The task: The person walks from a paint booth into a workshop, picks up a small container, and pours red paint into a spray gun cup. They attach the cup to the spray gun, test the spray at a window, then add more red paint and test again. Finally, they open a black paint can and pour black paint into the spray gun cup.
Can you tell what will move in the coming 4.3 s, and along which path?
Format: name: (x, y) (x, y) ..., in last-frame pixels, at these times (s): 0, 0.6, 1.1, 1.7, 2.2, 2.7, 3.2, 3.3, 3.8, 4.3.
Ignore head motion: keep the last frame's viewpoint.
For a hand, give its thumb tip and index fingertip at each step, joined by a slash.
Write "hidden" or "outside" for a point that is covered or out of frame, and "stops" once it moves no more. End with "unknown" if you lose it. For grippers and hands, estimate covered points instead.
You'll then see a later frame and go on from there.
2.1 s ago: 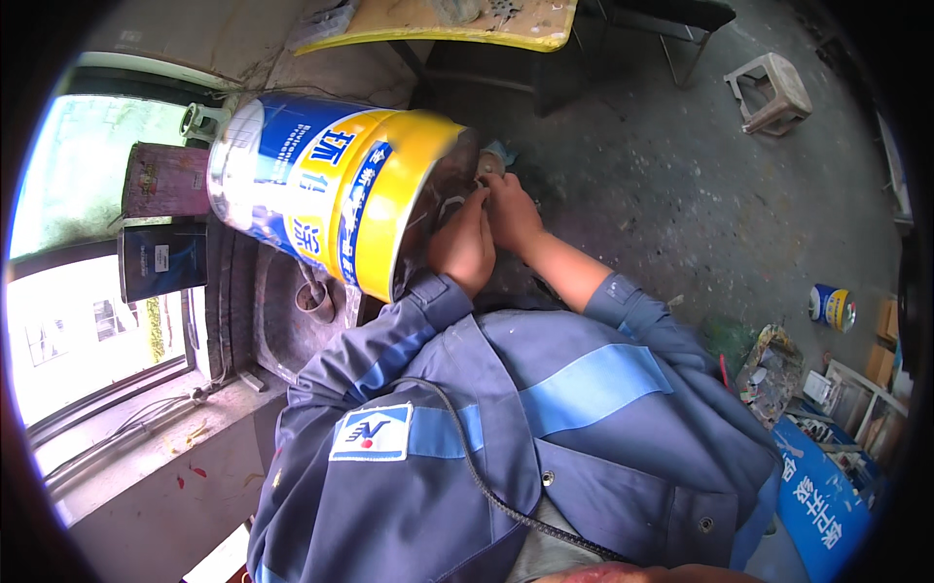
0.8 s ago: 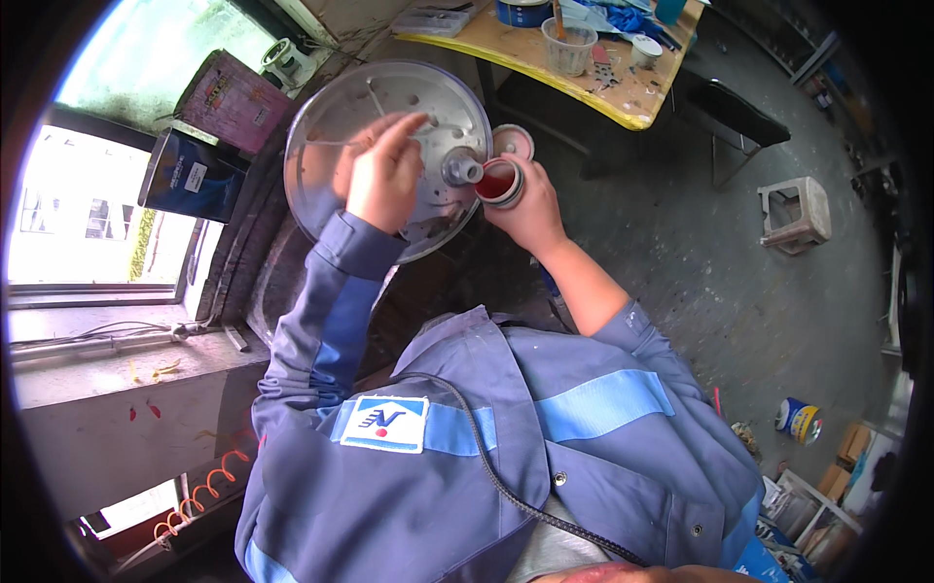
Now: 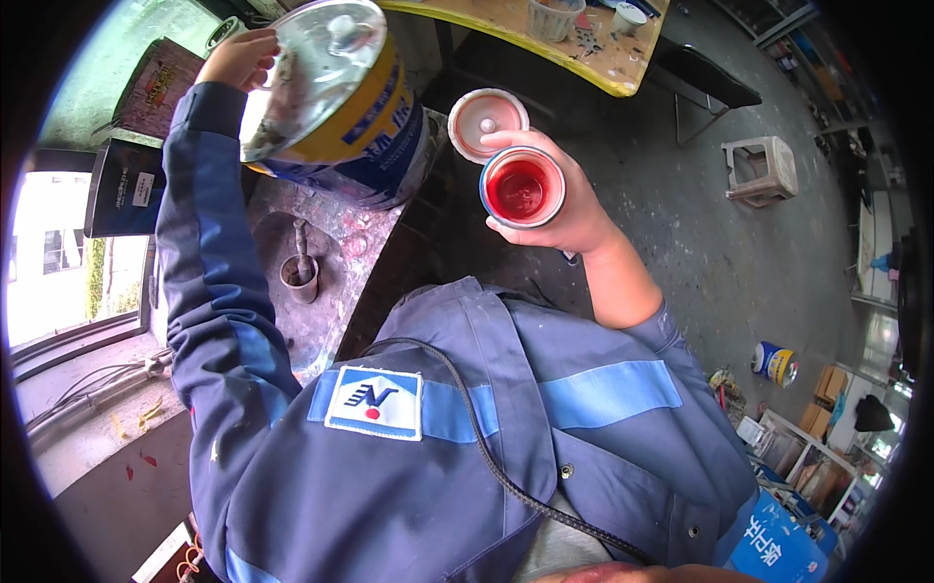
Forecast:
large blue and yellow metal drum: (339, 105) (314, 115) stops
blue spray gun with paint cup: (524, 195) (481, 229) (440, 284) (300, 324) (266, 319) (242, 331) (210, 341) (209, 335) (171, 318) (217, 330)
round gray paint cup lid: (487, 122) (438, 179) (410, 267) (277, 327) (229, 313) (216, 336) (168, 346) (155, 340) (118, 321) (160, 326)
left hand: (274, 37)/(280, 32) (408, 136)/(465, 141) (408, 269)/(381, 221) (295, 336)/(277, 296) (241, 316)/(219, 296) (228, 332)/(203, 312) (177, 342)/(163, 329) (160, 335)/(147, 322) (121, 318)/(106, 304) (166, 321)/(150, 308)
right hand: (496, 224)/(494, 142) (470, 270)/(457, 190) (397, 302)/(390, 250) (310, 345)/(285, 318) (255, 325)/(242, 296) (249, 351)/(219, 321) (245, 356)/(225, 314) (248, 334)/(238, 315) (191, 317)/(196, 296) (253, 331)/(238, 302)

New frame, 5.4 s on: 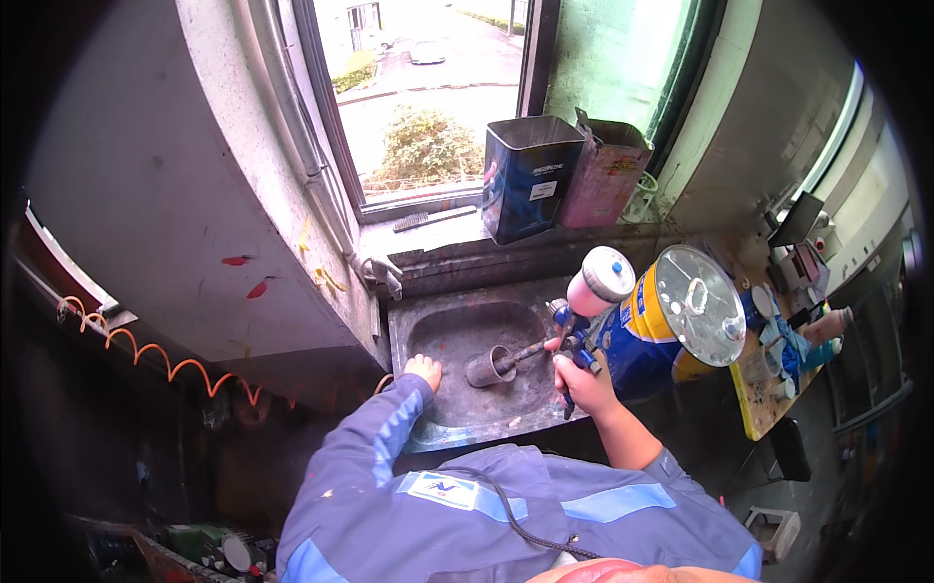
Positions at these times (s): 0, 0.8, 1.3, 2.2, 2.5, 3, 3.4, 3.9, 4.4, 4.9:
blue spray gun with paint cup: (576, 328) (471, 205) (507, 141) (481, 142) (482, 149) (477, 148) (462, 138) (459, 138) (476, 146) (455, 123)
round gray paint cup lid: (609, 271) (612, 167) (594, 20) (487, 49) (495, 60) (492, 57) (471, 59) (467, 62) (479, 55) (452, 50)
orange coiled air hose: (204, 376) (277, 366) (259, 378) (250, 371) (266, 361) (273, 360) (232, 367) (228, 368) (251, 364) (262, 353)
left hand: (436, 375)/(430, 372) (465, 343)/(475, 355) (497, 317)/(509, 341) (488, 250)/(509, 281) (459, 237)/(478, 241) (439, 195)/(433, 180) (474, 186)/(486, 169) (476, 190)/(483, 173) (498, 245)/(502, 218) (510, 362)/(517, 339)
right hand: (557, 358)/(550, 341) (433, 199)/(419, 190) (473, 208)/(447, 144) (457, 163)/(462, 176) (454, 172)/(460, 176) (449, 178)/(450, 180) (449, 184)/(445, 182) (447, 189)/(443, 184) (453, 176)/(451, 178) (435, 141)/(444, 151)

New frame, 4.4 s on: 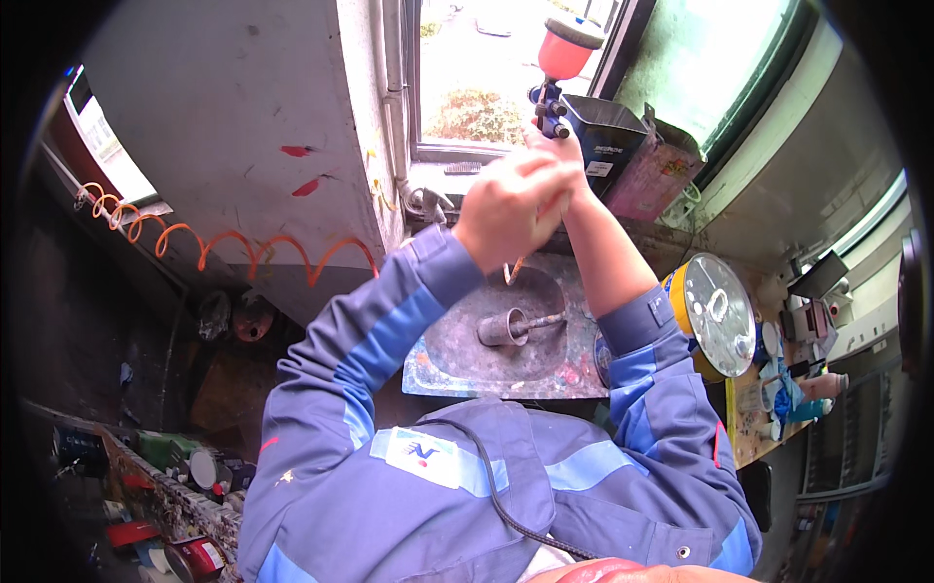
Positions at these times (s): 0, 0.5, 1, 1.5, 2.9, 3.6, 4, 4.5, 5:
blue spray gun with paint cup: (552, 108) (535, 83) (514, 83) (561, 104) (624, 142) (573, 339) (558, 363) (555, 321) (560, 307)
round gray paint cup lid: (575, 29) (549, 19) (527, 24) (601, 33) (694, 85) (579, 287) (584, 315) (568, 271) (475, 259)
orange coiled air hose: (285, 255) (296, 250) (273, 251) (319, 250) (285, 255) (314, 263) stops
left hand: (563, 193)/(575, 170) (546, 309)/(558, 288) (499, 218)/(490, 196) (534, 199)/(541, 217) (536, 278)/(525, 273) (548, 293)/(560, 252) (589, 335)/(615, 307) (562, 284)/(586, 240) (475, 247)/(473, 241)
right hand: (524, 129)/(521, 131) (512, 95)/(519, 106) (492, 99)/(494, 112) (530, 116)/(523, 124) (590, 148)/(572, 140) (566, 367)/(560, 346) (561, 387)/(551, 360) (557, 346)/(558, 317) (558, 331)/(561, 301)

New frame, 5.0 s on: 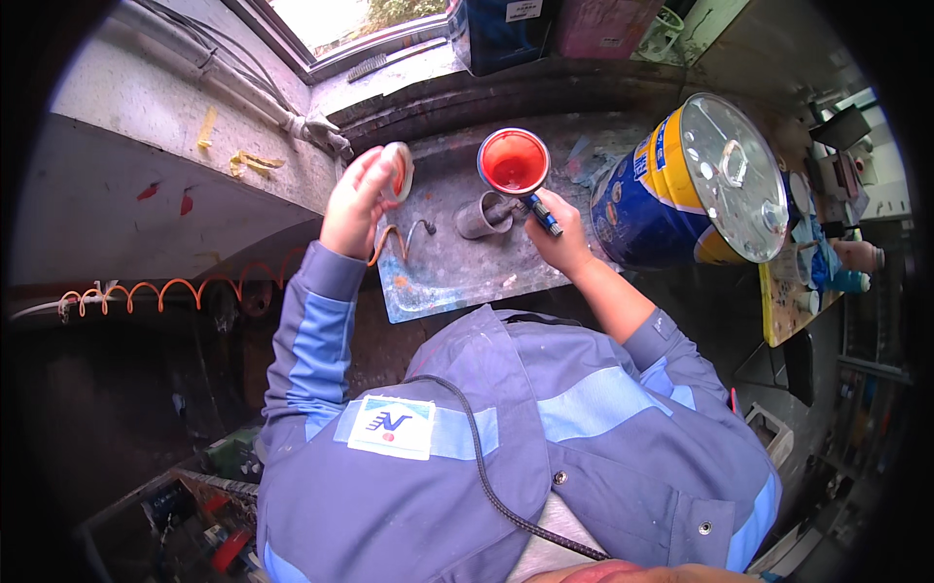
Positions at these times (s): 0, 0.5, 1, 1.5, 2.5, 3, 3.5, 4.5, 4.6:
blue spray gun with paint cup: (525, 189) (558, 167) (588, 106) outside outside outside outside (680, 372) (683, 377)
round gray paint cup lid: (395, 172) (420, 244) (403, 259) (400, 286) (398, 291) (403, 289) (405, 287) (634, 371) (638, 377)
left hand: (384, 163)/(390, 151) (400, 238)/(411, 233) (395, 252)/(404, 248) (386, 280)/(391, 272) (388, 287)/(390, 278) (393, 287)/(393, 278) (392, 279)/(399, 273) (653, 347)/(646, 369) (657, 352)/(649, 373)
right hand: (532, 218)/(525, 183) (561, 196)/(551, 157) (590, 156)/(581, 133) outside outside outside outside/(717, 3) (657, 392)/(680, 371) (659, 395)/(682, 375)

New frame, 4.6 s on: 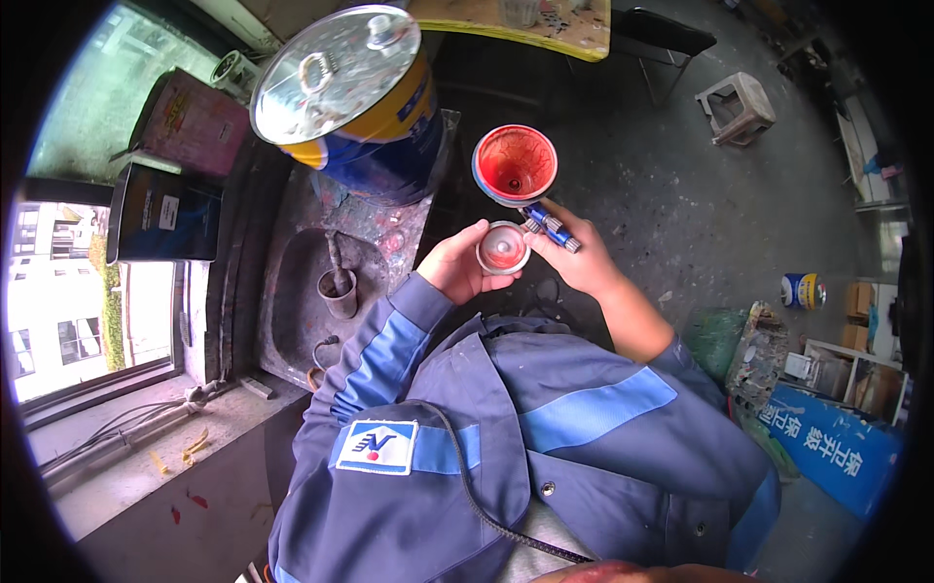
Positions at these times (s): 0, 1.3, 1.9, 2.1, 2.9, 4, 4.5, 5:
large blue and yellow metal drum: (352, 108) (301, 88) (423, 132) (445, 122) outside (349, 1) (322, 3) outside
blue spray gun with paint cup: (528, 197) (524, 88) (565, 152) (574, 167) (493, 111) hidden (513, 120) (470, 66)
round gray paint cup lid: (504, 248) (531, 137) (590, 194) (596, 209) (503, 155) hidden (500, 153) (488, 125)
left hand: (480, 219)/(513, 231) (234, 65)/(228, 60) (470, 134)/(452, 105) (511, 126)/(501, 92) (514, 86)/(536, 43) (483, 130)/(516, 79) (486, 105)/(517, 62) (513, 13)/outside
right hand: (531, 235)/(528, 196) (551, 125)/(546, 90) (596, 184)/(583, 154) (609, 198)/(591, 169) (523, 137)/(496, 106) (487, 138)/(465, 106) (503, 124)/(479, 96) (510, 112)/(484, 83)

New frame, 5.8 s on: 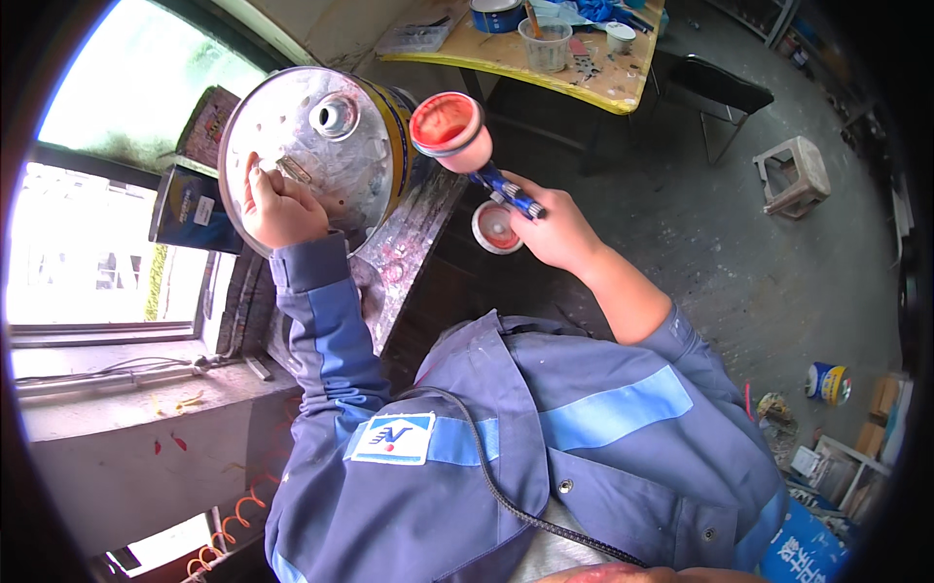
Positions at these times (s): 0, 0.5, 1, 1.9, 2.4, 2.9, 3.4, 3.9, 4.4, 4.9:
large blue and yellow metal drum: (321, 160) (355, 157) (337, 158) stops
blue spray gun with paint cup: (485, 172) (530, 213) (529, 210) (421, 277) (334, 315) (280, 314) (254, 307) (238, 276) (204, 82) (189, 91)
round gray paint cup lid: (498, 227) (528, 262) (516, 258) (337, 272) (255, 318) (207, 315) (186, 303) (164, 278) (145, 162) (148, 88)
left hand: (263, 167)/(258, 147) (289, 97)/(293, 100) (353, 150)/(363, 141) (371, 282)/(310, 225) (274, 335)/(248, 287) (222, 325)/(193, 286) (200, 300)/(186, 282) (174, 276)/(164, 246) (203, 386)/(187, 369) (258, 432)/(244, 423)
right hand: (513, 212)/(499, 173) (546, 248)/(540, 210) (534, 243)/(532, 209) (439, 301)/(428, 267) (356, 339)/(341, 313) (301, 339)/(290, 319) (287, 317)/(258, 303) (273, 287)/(255, 290) (222, 93)/(223, 95) (196, 102)/(202, 101)

